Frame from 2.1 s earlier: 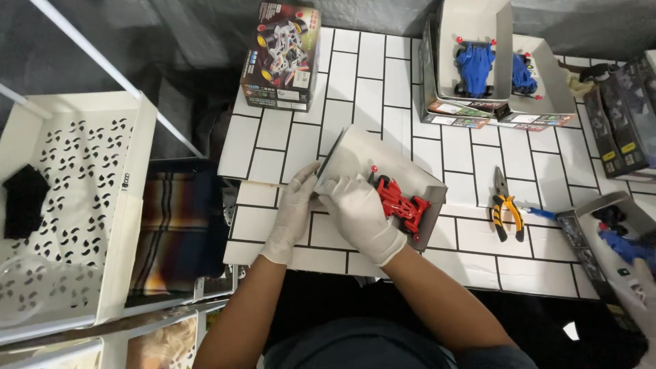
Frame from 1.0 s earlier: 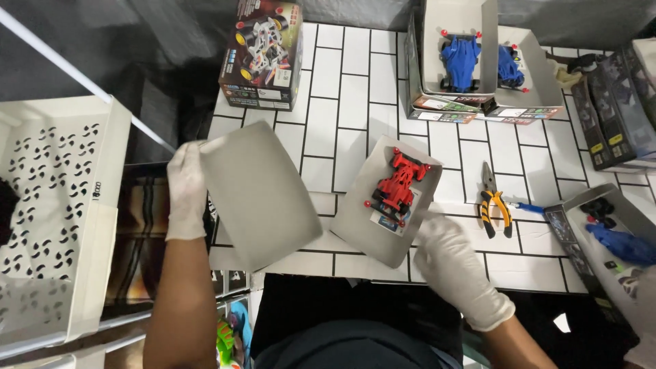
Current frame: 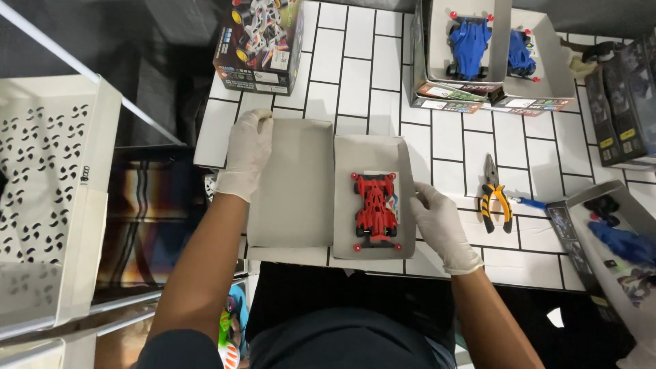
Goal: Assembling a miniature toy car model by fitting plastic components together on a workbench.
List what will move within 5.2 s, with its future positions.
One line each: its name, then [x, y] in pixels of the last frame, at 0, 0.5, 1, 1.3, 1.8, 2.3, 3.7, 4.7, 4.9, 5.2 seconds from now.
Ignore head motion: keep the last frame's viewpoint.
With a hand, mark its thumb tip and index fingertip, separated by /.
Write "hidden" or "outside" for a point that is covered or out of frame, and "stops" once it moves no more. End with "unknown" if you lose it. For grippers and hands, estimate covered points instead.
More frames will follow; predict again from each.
red toy car body: [376, 207] [380, 206] [379, 193] [380, 197] [370, 207] [371, 212] [372, 218] [352, 185] stops
black toy car chassis: [376, 212] [380, 211] [379, 191] [378, 192] [369, 203] [369, 208] [365, 200] [350, 189] stops
left hand: [272, 119]/[272, 115] [374, 197]/[369, 178] [389, 212]/[359, 189] [391, 196]/[376, 183] [382, 201]/[364, 187] [387, 202]/[363, 194] [382, 202]/[366, 197] [360, 171]/[338, 169] [358, 170]/[335, 165] [353, 166]/[331, 161]
right hand: [405, 201]/[407, 184] [376, 204]/[379, 172] [387, 194]/[393, 159] [387, 188]/[399, 142] [386, 170]/[382, 173] [382, 182]/[382, 176] [365, 173]/[368, 170] [381, 215]/[379, 215] [379, 218]/[378, 220] [374, 221]/[373, 215]

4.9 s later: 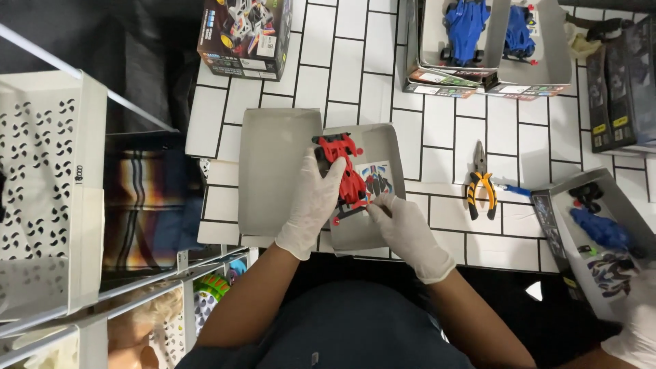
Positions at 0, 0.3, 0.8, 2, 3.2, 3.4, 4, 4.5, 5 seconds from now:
red toy car body: [344, 172] [342, 171] [345, 167] [353, 163] [356, 174] [356, 175] [363, 173] [346, 161] [360, 178]
black toy car chassis: [342, 176] [340, 176] [342, 171] [349, 167] [353, 178] [354, 178] [359, 175] [344, 167] [356, 184]
left hand: [346, 163]/[325, 155] [342, 159]/[321, 151] [342, 152]/[322, 145] [350, 156]/[333, 151] [367, 177]/[361, 175] [363, 179]/[361, 179] [367, 179]/[363, 175] [360, 162]/[360, 160] [368, 169]/[366, 158]
right hand: [367, 208]/[367, 209] [363, 210]/[362, 203] [367, 204]/[369, 183] [349, 218]/[354, 203] [368, 205]/[369, 201] [367, 206]/[368, 206] [370, 202]/[373, 210] [373, 204]/[381, 200] [354, 219]/[369, 173]

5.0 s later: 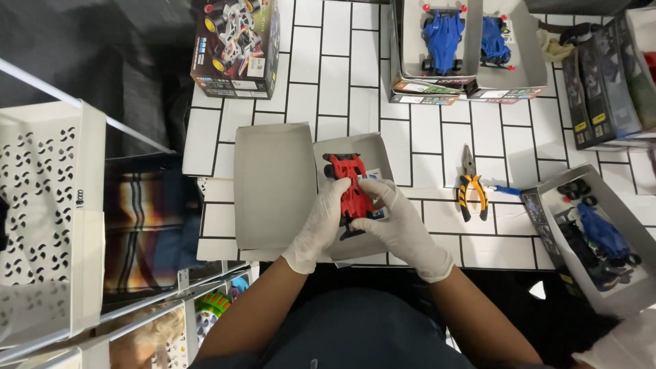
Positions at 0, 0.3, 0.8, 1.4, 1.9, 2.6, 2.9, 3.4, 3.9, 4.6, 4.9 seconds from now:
red toy car body: [351, 187] [347, 175] [342, 176] [338, 174] [322, 168] [335, 172] [344, 181] [352, 190] [366, 183] [357, 179] [357, 179]
black toy car chassis: [347, 193] [344, 182] [340, 181] [336, 180] [322, 174] [334, 180] [340, 189] [337, 185] [332, 184] [364, 215] [313, 189]
left hand: [358, 177]/[356, 167] [352, 166]/[344, 155] [347, 168]/[349, 160] [344, 163]/[345, 155] [321, 160]/[321, 160] [335, 164]/[331, 162] [349, 168]/[349, 164] [340, 168]/[351, 170] [348, 169]/[338, 171] [367, 189]/[364, 181] [315, 170]/[303, 164]
right hand: [348, 226]/[360, 181] [362, 207]/[373, 187] [353, 212]/[366, 203] [357, 206]/[365, 202] [369, 204]/[369, 208] [361, 206]/[360, 199] [348, 218]/[362, 179] [350, 221]/[362, 185] [370, 206]/[379, 184] [372, 191]/[366, 197] [398, 196]/[393, 186]

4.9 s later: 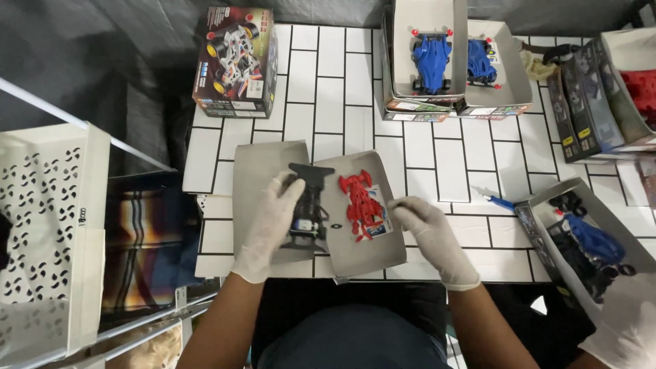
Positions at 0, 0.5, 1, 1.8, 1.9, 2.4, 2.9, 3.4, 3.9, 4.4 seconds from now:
black toy car chassis: [308, 207] [270, 202] [270, 202] [270, 202] [270, 202] [270, 202] [277, 204] [276, 211] [268, 215] [268, 215]
small black wheel with axle: hidden hidden hidden hidden hidden hidden hidden [248, 176] [320, 192] [368, 212]
left hand: [312, 188]/[300, 182] [327, 194]/[309, 178] [372, 209]/[382, 205] [348, 203]/[361, 204] [344, 200]/[364, 199] [292, 202]/[295, 190] [274, 180]/[273, 171] [256, 176]/[249, 165] [333, 200]/[327, 175] [369, 220]/[374, 224]
right hand: [393, 212]/[388, 203] [366, 224]/[364, 205] [368, 222]/[371, 212] [356, 218]/[355, 212] [360, 216]/[357, 210] [370, 216]/[363, 220] [353, 229]/[348, 234] [308, 202]/[306, 194] [332, 205]/[333, 172] [357, 228]/[360, 211]

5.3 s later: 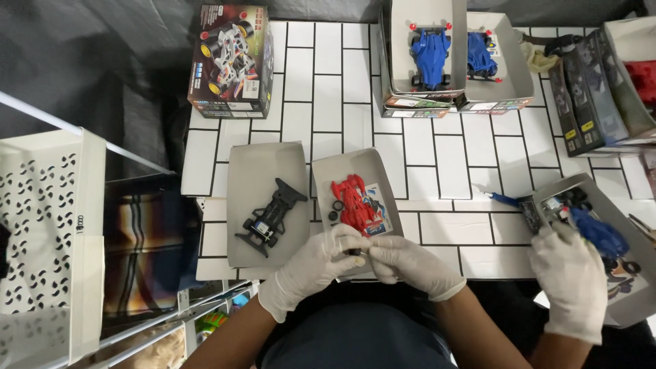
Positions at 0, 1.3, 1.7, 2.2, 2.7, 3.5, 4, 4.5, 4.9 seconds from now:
black toy car chassis: [272, 216] [272, 216] [272, 216] [272, 216] [272, 216] [272, 216] [272, 216] [281, 207] [266, 203]
small black wheel with axle: [356, 251] [374, 223] [367, 204] hidden hidden hidden hidden hidden hidden
left hand: [368, 261]/[372, 248] [372, 216]/[377, 210] [374, 205]/[388, 209] [359, 203]/[369, 198] [349, 204]/[362, 201] [341, 197]/[357, 199] [338, 196]/[356, 199] [286, 221]/[266, 207] [297, 200]/[286, 190]
right hand: [369, 249]/[356, 261] [359, 233]/[365, 209] [372, 223]/[374, 208] [364, 216]/[362, 208] [357, 216]/[355, 210] [352, 213]/[350, 206] [378, 197]/[373, 190] [369, 213]/[367, 219] [360, 225]/[355, 237]

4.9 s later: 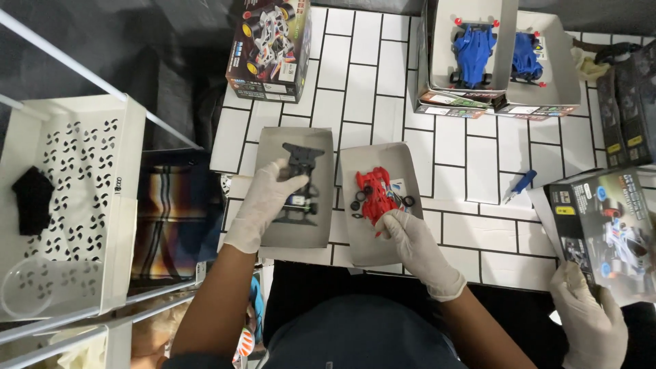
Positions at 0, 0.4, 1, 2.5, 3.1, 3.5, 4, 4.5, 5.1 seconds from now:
black toy car chassis: [298, 183] [357, 191] [367, 196] [298, 176] [298, 176] [298, 176] [298, 176] [297, 188] [294, 180]
left hand: [327, 185]/[316, 174] [368, 185]/[352, 169] [387, 208]/[371, 190] [405, 202]/[420, 206] [391, 194]/[403, 206] [405, 180]/[408, 192] [341, 185]/[342, 167] [293, 182]/[306, 168] [287, 167]/[279, 159]
right hand: [384, 218]/[377, 229] [370, 218]/[368, 204] [377, 219]/[379, 209] [395, 219]/[396, 208] [390, 206]/[393, 201] [398, 200]/[401, 195] [414, 196]/[411, 179] [386, 223]/[379, 231] [372, 231]/[367, 241]

